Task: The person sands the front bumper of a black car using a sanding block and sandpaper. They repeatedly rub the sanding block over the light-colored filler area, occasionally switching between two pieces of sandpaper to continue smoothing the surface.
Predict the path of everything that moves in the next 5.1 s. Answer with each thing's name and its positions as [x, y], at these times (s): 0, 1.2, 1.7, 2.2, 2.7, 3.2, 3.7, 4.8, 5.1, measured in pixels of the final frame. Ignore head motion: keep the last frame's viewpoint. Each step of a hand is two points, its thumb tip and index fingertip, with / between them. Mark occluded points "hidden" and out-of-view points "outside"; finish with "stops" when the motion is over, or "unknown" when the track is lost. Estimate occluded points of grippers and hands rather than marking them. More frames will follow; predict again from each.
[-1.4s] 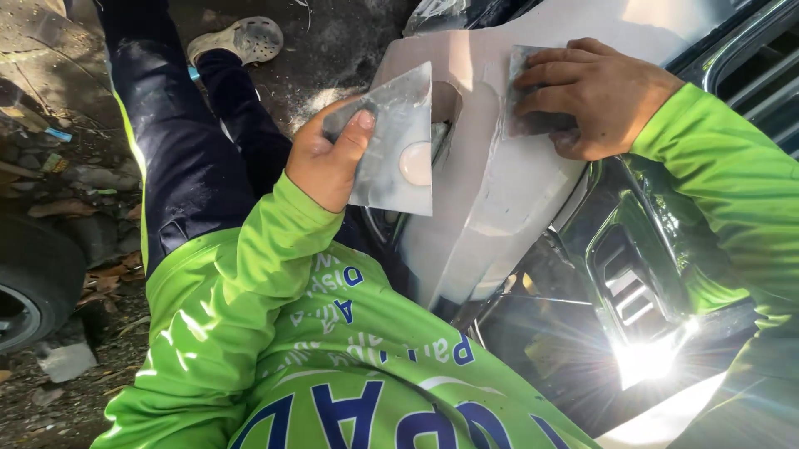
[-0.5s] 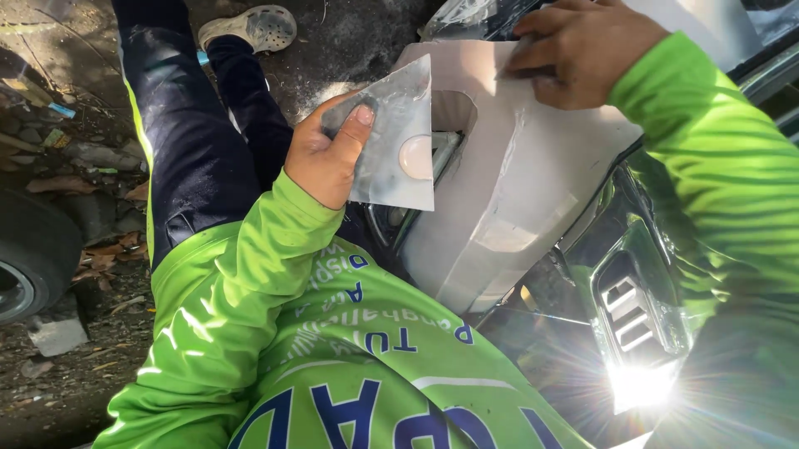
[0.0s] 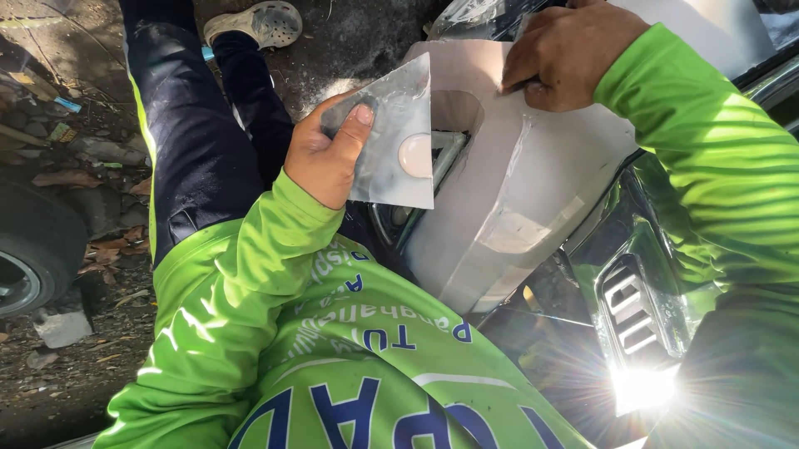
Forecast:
wide metal putty scraper with a dab of filler: [390, 135] [431, 128] hidden outside outside outside outside [795, 30] outside
small rectangular metal putty spreader: [519, 77] [644, 132] outside outside outside outside outside [533, 140] [532, 128]
left hand: [366, 112]/[375, 96] [378, 93]/[398, 70] unknown
right hand: [533, 90]/[507, 83] [639, 199]/[603, 155] outside outside outside outside outside [578, 116]/[548, 156] [582, 103]/[556, 148]

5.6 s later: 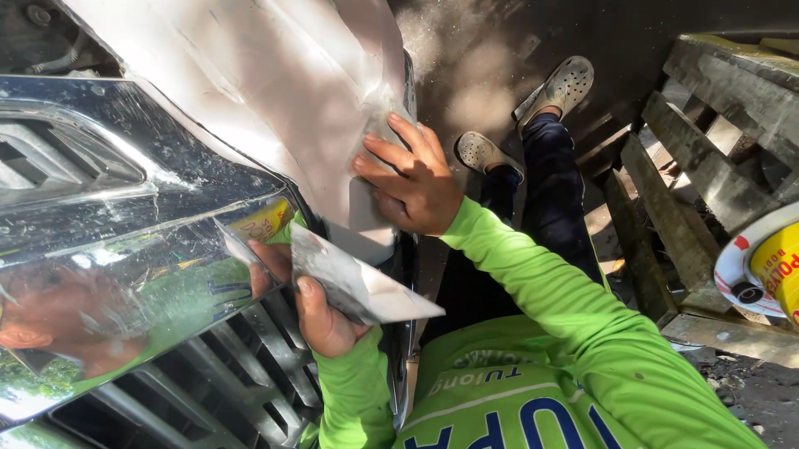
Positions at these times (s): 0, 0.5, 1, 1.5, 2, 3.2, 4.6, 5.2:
wide metal putty scraper with a dab of filler: [350, 282] [348, 225] [268, 264] [277, 248] [277, 252] [330, 257] [440, 126] [458, 102]
small rectangular metal putty spreader: [385, 137] [404, 182] [336, 56] [367, 74] [392, 116] [417, 133] [496, 73] outside
left hand: [302, 285]/[262, 239] [340, 252]/[321, 226] [244, 308]/[222, 227] [250, 290]/[207, 223] [250, 297]/[189, 238] [281, 273]/[251, 226] [382, 139]/[379, 103] [425, 100]/[430, 84]
right hand: [383, 192]/[360, 166] [413, 260]/[383, 228] [361, 121]/[317, 77] [372, 138]/[334, 110] [397, 166]/[371, 150] [430, 177]/[400, 153] [552, 90]/[501, 70] outside

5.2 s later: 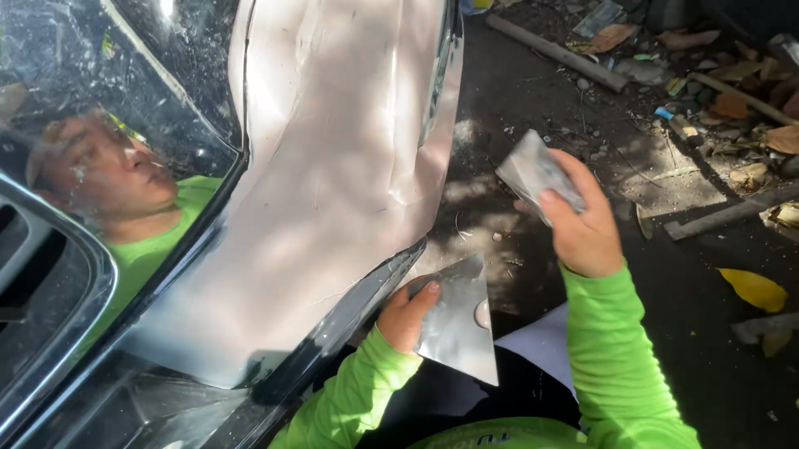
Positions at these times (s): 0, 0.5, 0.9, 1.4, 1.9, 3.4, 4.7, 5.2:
wide metal putty scraper with a dab of filler: [456, 318] [426, 315] [421, 326] [426, 328] [426, 331] [426, 332] [421, 345] [394, 357]
small rectangular metal putty spreader: [538, 177] [440, 101] [430, 97] [428, 132] [425, 158] [432, 192] [465, 310] [470, 198]
left hand: [432, 288]/[443, 283] [405, 287]/[414, 278] [399, 299]/[409, 294] [401, 301]/[409, 291] [401, 302]/[408, 292] [402, 305]/[409, 292] [395, 316]/[408, 298] [372, 328]/[382, 308]
right hand: [548, 198]/[551, 154] [453, 126]/[440, 76] [445, 123]/[427, 71] [445, 159]/[424, 111] [444, 186]/[421, 141] [433, 216]/[424, 207] [478, 340]/[465, 334] [466, 238]/[459, 211]

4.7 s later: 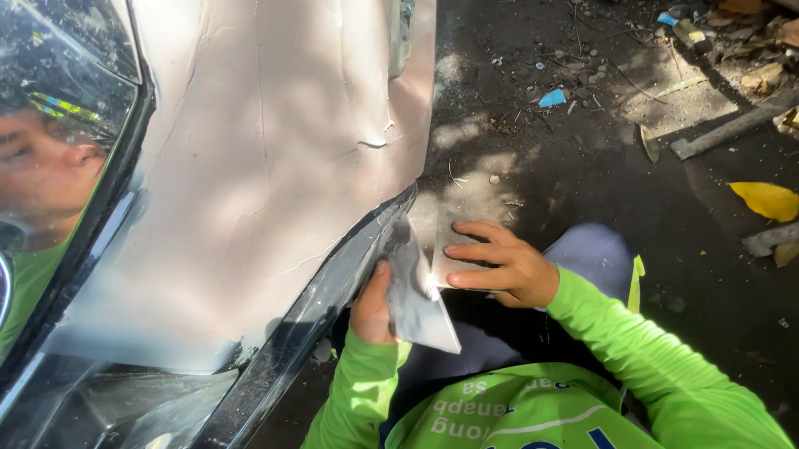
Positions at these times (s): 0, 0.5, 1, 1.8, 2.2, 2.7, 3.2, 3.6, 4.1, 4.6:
wide metal putty scraper with a dab of filler: [415, 293] [389, 308] [409, 294] [393, 308] [380, 318] [372, 323] [373, 320] [392, 306] stops
small rectangular metal putty spreader: [457, 249] [446, 112] [373, 43] [451, 182] [442, 150] [410, 146] [418, 145] [462, 200] [480, 182] [436, 26]
left hand: [383, 265]/[397, 245] [361, 282]/[369, 259] [379, 272]/[381, 253] [366, 281]/[376, 256] [358, 284]/[377, 268] [352, 287]/[344, 262] [351, 283]/[359, 267] [366, 275]/[371, 252] [358, 266]/[384, 253] [356, 274]/[372, 263]
right hand: [474, 280]/[459, 274] [446, 164]/[432, 128] [414, 67]/[369, 24] [444, 219]/[451, 166] [423, 188]/[442, 137] [375, 199]/[401, 142] [388, 187]/[413, 137] [474, 235]/[462, 179] [497, 214]/[469, 173] [450, 67]/[444, 16]

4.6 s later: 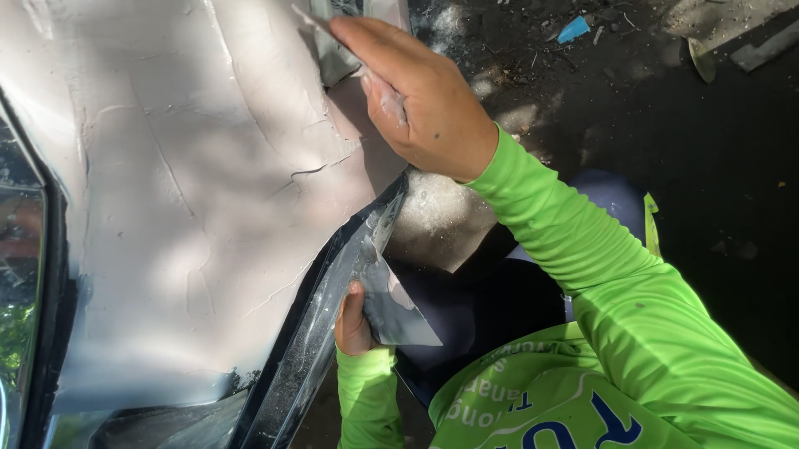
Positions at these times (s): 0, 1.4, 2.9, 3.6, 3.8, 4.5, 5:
wide metal putty scraper with a dab of filler: [395, 304] [396, 309] [395, 318] [380, 327] stops
small rectangular metal putty spreader: [340, 45] [371, 143] [434, 201] [325, 173] [333, 180] [337, 165] [355, 173]
left hand: [352, 285]/[369, 270] [355, 288]/[369, 274] [356, 300]/[374, 277] [345, 309]/[355, 279] stops
right hand: [370, 82]/[344, 33] [389, 174]/[375, 168] [445, 230]/[416, 203] [357, 209]/[301, 190] [343, 216]/[309, 209] [346, 208]/[318, 202] [356, 209]/[335, 202]

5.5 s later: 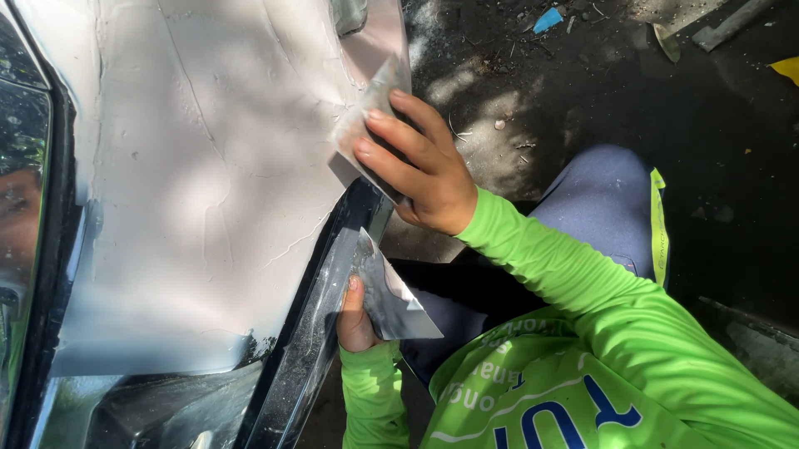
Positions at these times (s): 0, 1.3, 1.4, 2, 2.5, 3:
wide metal putty scraper with a dab of filler: [390, 294] [393, 299] [392, 297] [390, 296] [413, 260] [429, 246]
small rectangular metal putty spreader: [373, 130] [386, 125] [396, 129] [398, 199] [454, 266] [452, 243]
left hand: [355, 281]/[365, 253] [355, 282]/[366, 253] [354, 281]/[366, 254] [355, 279]/[362, 248] [385, 269]/[390, 245] [423, 261]/[420, 235]
right hand: [388, 171]/[363, 151] [386, 161]/[377, 145] [398, 164]/[388, 147] [407, 211]/[371, 171] [485, 296]/[445, 255] [466, 298]/[440, 268]

